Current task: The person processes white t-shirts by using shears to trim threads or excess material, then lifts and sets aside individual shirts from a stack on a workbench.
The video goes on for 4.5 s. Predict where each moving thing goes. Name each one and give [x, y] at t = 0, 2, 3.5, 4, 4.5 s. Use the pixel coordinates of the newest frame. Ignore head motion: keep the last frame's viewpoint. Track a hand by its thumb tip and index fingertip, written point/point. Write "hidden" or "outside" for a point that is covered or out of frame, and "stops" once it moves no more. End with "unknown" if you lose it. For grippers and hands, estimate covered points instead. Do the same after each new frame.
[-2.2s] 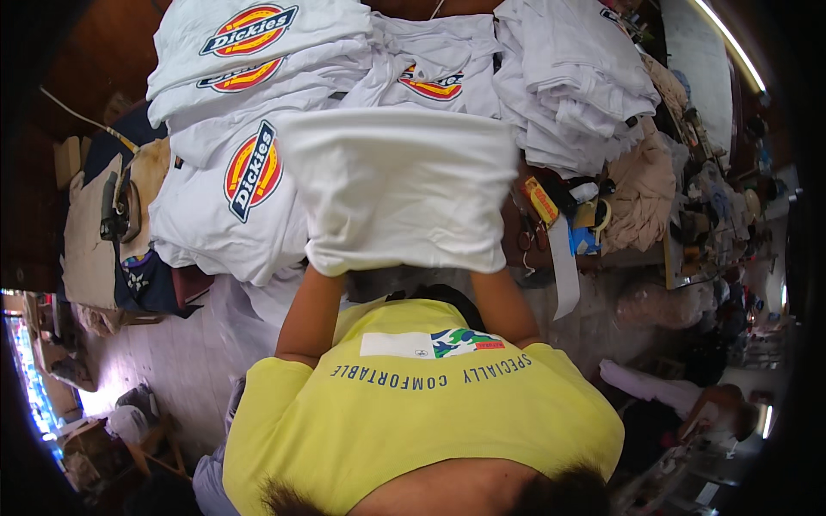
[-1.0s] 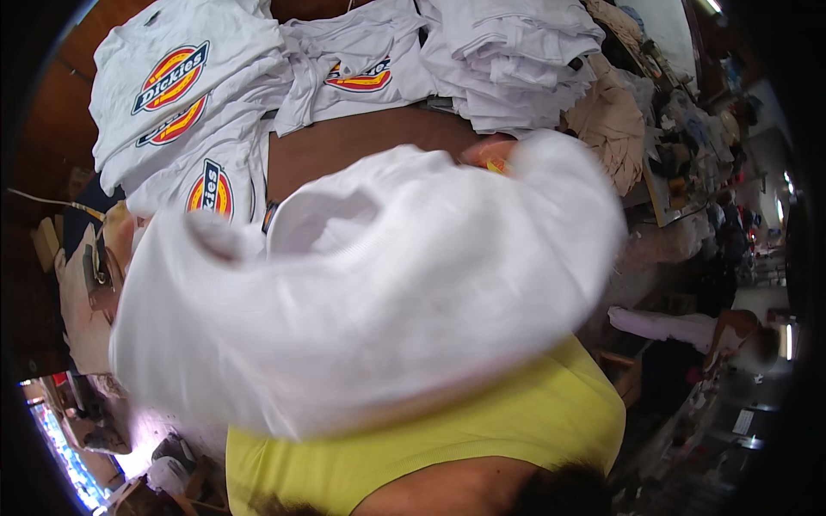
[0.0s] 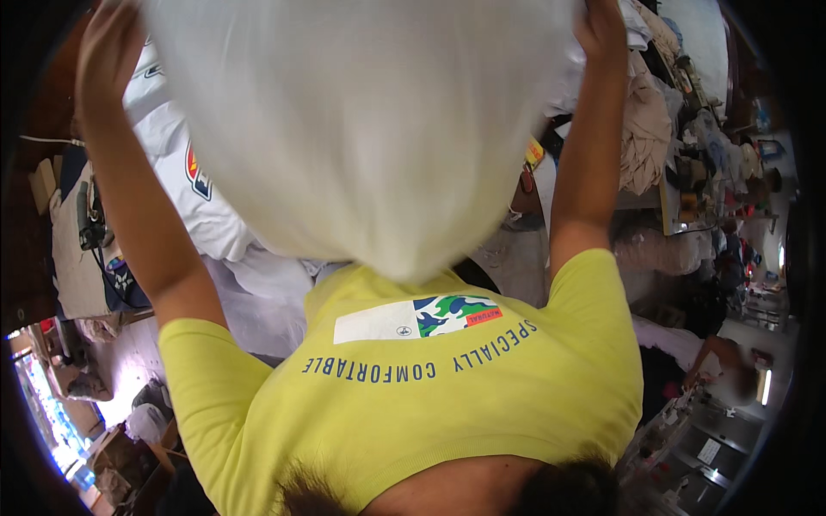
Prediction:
white Dickies sleeveless shirt: [368, 123] [360, 10] [422, 9] [417, 167] [399, 154]
right hand: outside [533, 123]/[539, 116] unknown

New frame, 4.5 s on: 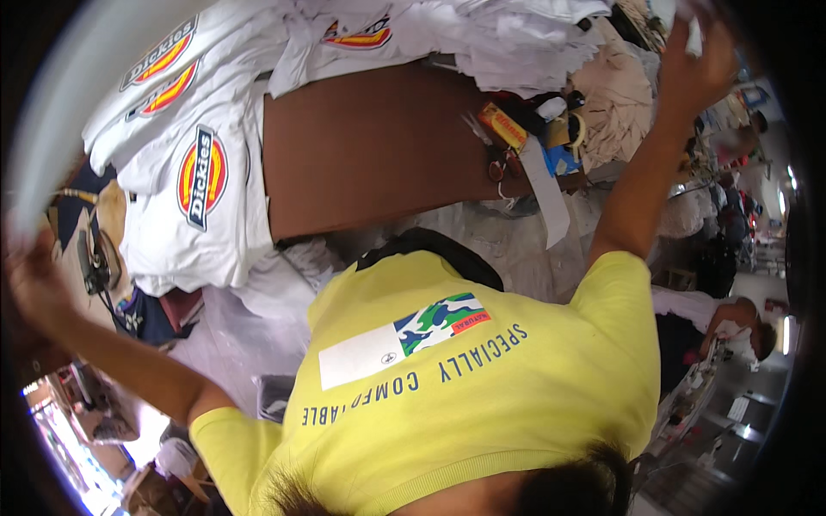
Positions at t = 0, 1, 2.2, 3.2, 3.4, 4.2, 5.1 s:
white Dickies sleeveless shirt: [381, 159] [352, 144] [352, 144] [331, 154] [334, 158] [367, 160] [358, 164]

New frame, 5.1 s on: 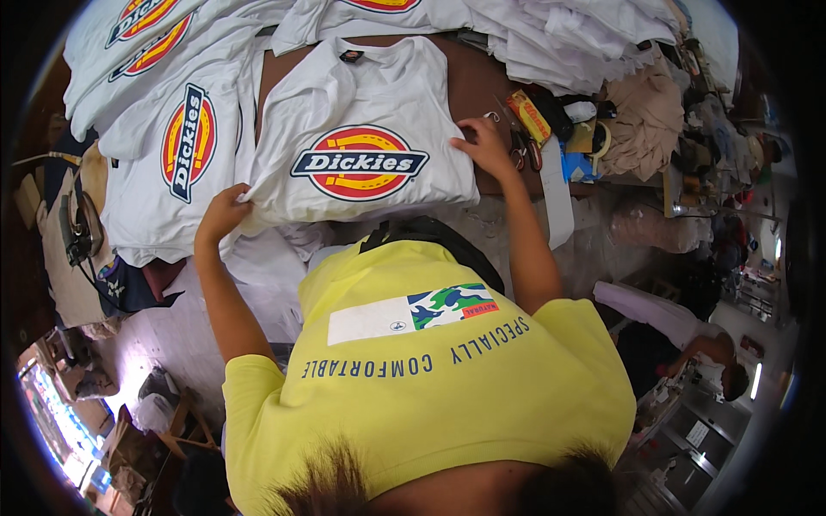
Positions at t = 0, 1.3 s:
left hand: [249, 202]/[248, 190] [314, 139]/[303, 128]
right hand: [455, 140]/[464, 124] [447, 218]/[444, 199]

